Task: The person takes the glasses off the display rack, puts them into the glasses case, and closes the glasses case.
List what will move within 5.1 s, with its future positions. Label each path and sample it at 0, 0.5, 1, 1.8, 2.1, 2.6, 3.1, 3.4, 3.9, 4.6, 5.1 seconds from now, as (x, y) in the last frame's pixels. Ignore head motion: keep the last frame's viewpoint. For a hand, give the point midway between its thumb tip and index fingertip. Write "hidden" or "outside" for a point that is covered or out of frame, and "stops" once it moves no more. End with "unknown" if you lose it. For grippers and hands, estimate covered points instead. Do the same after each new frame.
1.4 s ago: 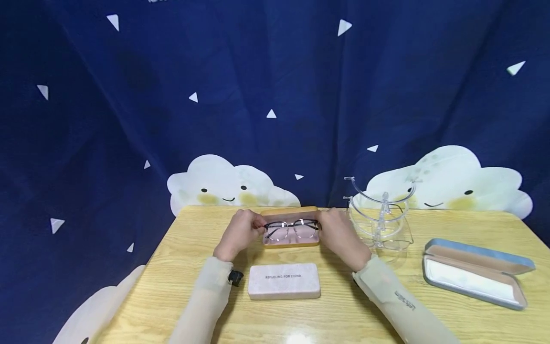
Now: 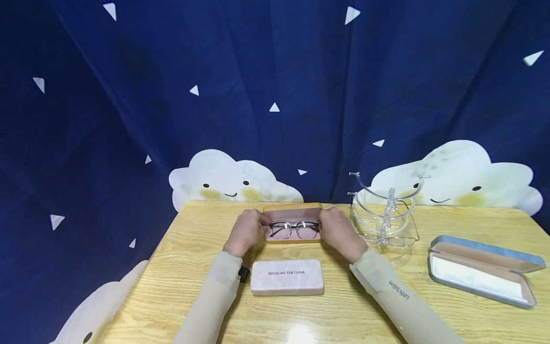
orange glasses case: (292, 226) (292, 226) (290, 226) (290, 229) (289, 232) (290, 235) (300, 237) stops
left hand: (272, 225) (265, 214) (267, 209) (267, 219) (267, 224) (266, 232) (267, 222) (283, 215) (325, 214) (355, 227) (353, 231)
right hand: (327, 227) (327, 220) (316, 209) (316, 218) (316, 221) (317, 232) (315, 230) (326, 237) (371, 245) (424, 238) (421, 242)

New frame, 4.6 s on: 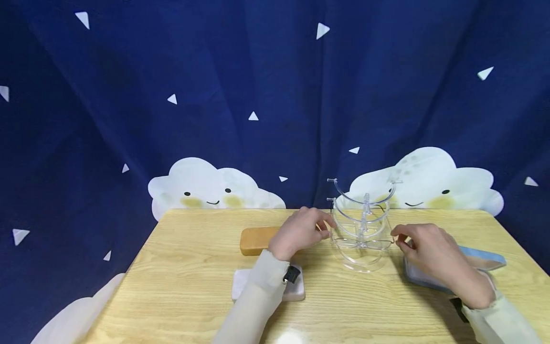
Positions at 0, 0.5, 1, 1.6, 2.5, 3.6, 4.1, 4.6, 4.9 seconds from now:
thin silver-framed glasses: (363, 245) (362, 245) (363, 241) (365, 232) (366, 244) (365, 251) stops
right hand: (397, 240) (396, 244) (396, 239) (401, 228) (411, 248) (412, 259) (419, 261) stops

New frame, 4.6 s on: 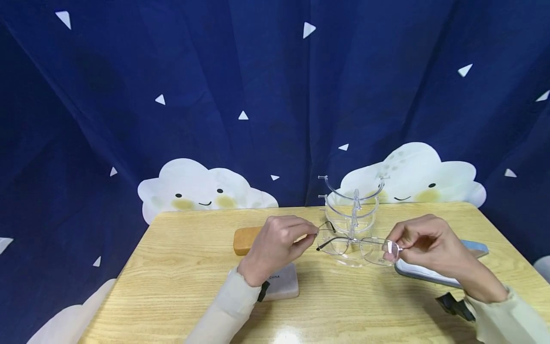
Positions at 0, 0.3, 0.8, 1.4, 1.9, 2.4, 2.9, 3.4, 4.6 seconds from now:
thin silver-framed glasses: (356, 247) (356, 246) (357, 246) (357, 245) (355, 244) (354, 241) (353, 240) (358, 237) (430, 258)
left hand: (318, 232) (317, 232) (318, 232) (319, 233) (319, 232) (317, 233) (318, 232) (322, 234) (387, 253)
right hand: (408, 253) (407, 253) (406, 252) (408, 252) (403, 253) (394, 249) (395, 248) (399, 241) (471, 263)

